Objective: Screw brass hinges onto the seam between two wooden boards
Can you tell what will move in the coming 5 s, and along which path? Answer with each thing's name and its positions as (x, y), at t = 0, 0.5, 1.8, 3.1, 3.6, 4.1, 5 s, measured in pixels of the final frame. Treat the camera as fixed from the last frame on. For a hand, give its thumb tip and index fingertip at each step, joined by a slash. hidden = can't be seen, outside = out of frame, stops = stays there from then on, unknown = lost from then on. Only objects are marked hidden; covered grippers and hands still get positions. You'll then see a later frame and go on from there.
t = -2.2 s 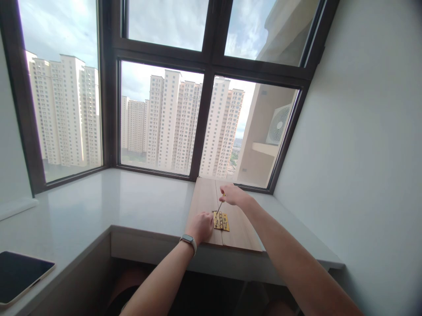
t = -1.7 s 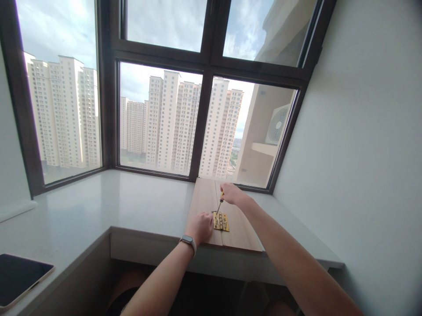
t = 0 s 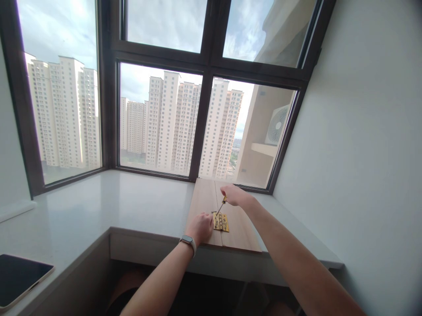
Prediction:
yellow and black screwdriver: (223, 203) (222, 203) (221, 201) (219, 201) (222, 195) (240, 202) (239, 213)
left hand: (214, 219)/(212, 224) (214, 219)/(212, 224) (214, 219)/(212, 224) (216, 221)/(220, 223) (214, 219)/(218, 215) (214, 210)/(215, 210) (212, 217)/(214, 216)
right hand: (227, 201)/(224, 198) (221, 199)/(221, 196) (223, 201)/(221, 196) (221, 200)/(217, 198) (226, 193)/(223, 191) (244, 201)/(244, 200) (243, 212)/(241, 210)

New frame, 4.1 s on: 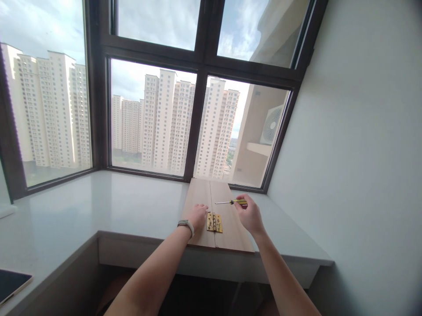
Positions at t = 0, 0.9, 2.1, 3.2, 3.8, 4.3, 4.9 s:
yellow and black screwdriver: (232, 203) (231, 214) (226, 209) stops
left hand: (208, 211)/(209, 210) (205, 219)/(207, 217) (203, 222)/(207, 215) stops
right hand: (236, 202)/(237, 201) (236, 213)/(234, 211) (227, 204)/(230, 205) (226, 202)/(229, 201) (228, 207)/(229, 203) (226, 201)/(229, 204) (226, 199)/(229, 203)

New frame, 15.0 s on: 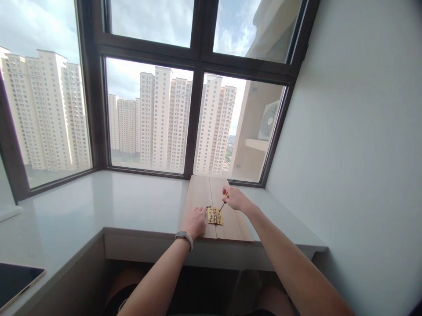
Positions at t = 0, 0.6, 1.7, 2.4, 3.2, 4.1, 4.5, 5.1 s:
yellow and black screwdriver: (224, 202) (224, 194) (221, 200) (212, 194) (217, 195) (216, 202) stops
left hand: (204, 217)/(208, 210) (204, 216)/(208, 210) (203, 216)/(208, 210) (204, 216)/(208, 211) (203, 216)/(207, 210) (203, 216)/(208, 210) (204, 212)/(208, 206) (220, 196)/(226, 193)
right hand: (224, 199)/(224, 196) (225, 192)/(230, 193) (222, 203)/(223, 201) (211, 193)/(217, 193) (218, 189)/(223, 187) (217, 195)/(219, 189) (210, 199)/(214, 197) (216, 202)/(215, 200)

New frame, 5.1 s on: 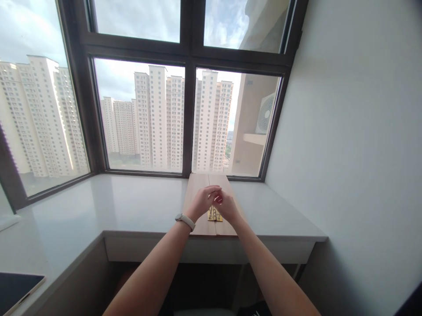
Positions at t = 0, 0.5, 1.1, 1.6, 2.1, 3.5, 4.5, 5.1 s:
right hand: (214, 199)/(213, 197) (229, 213)/(227, 209) stops

